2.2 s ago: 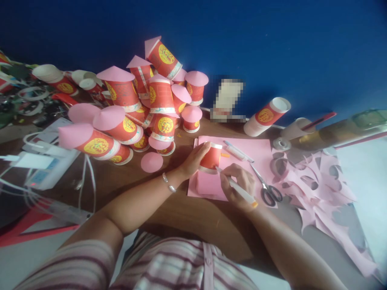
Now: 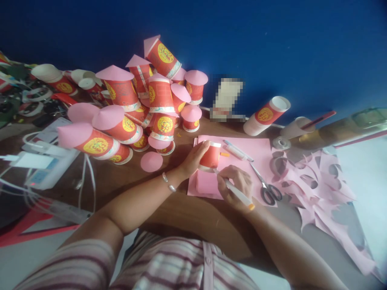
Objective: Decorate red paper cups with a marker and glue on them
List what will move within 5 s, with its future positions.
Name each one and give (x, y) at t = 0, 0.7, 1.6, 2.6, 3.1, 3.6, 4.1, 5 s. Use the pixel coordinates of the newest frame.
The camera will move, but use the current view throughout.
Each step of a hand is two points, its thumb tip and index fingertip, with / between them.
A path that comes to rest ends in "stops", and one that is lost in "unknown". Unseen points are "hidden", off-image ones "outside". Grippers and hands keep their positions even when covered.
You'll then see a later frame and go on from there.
white marker with orange end: (236, 192) (235, 193) (233, 189) (234, 191) (234, 192) (235, 192) (233, 200) (233, 195)

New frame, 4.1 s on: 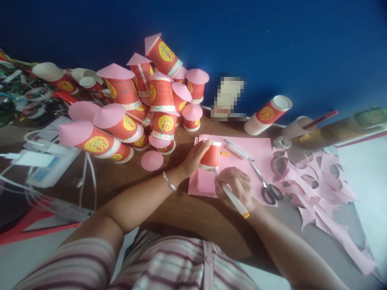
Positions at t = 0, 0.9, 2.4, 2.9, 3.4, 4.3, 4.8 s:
white marker with orange end: (233, 199) (234, 194) (236, 199) (235, 197) (235, 191) stops
left hand: (209, 140)/(211, 150) (208, 141)/(213, 150) (204, 137)/(213, 141) (212, 143)/(218, 148) stops

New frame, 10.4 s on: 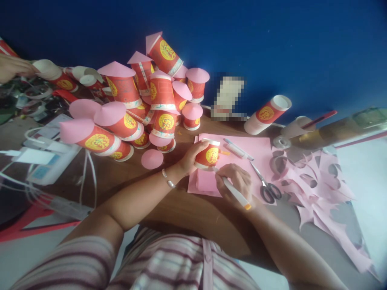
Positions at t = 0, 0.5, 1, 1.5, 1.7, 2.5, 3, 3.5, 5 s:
left hand: (208, 141)/(214, 147) (208, 142)/(213, 147) (207, 141)/(217, 148) (208, 141)/(217, 147) (209, 141)/(215, 148) (205, 137)/(211, 139) (212, 144)/(213, 146) (213, 144)/(216, 146) (213, 145)/(217, 147)
right hand: (219, 175)/(218, 178) (218, 175)/(217, 179) (219, 175)/(217, 180) (217, 176)/(217, 182) (216, 177)/(216, 181) (216, 181)/(216, 184) (214, 181)/(213, 184) (215, 179)/(215, 182) (217, 178)/(217, 181)

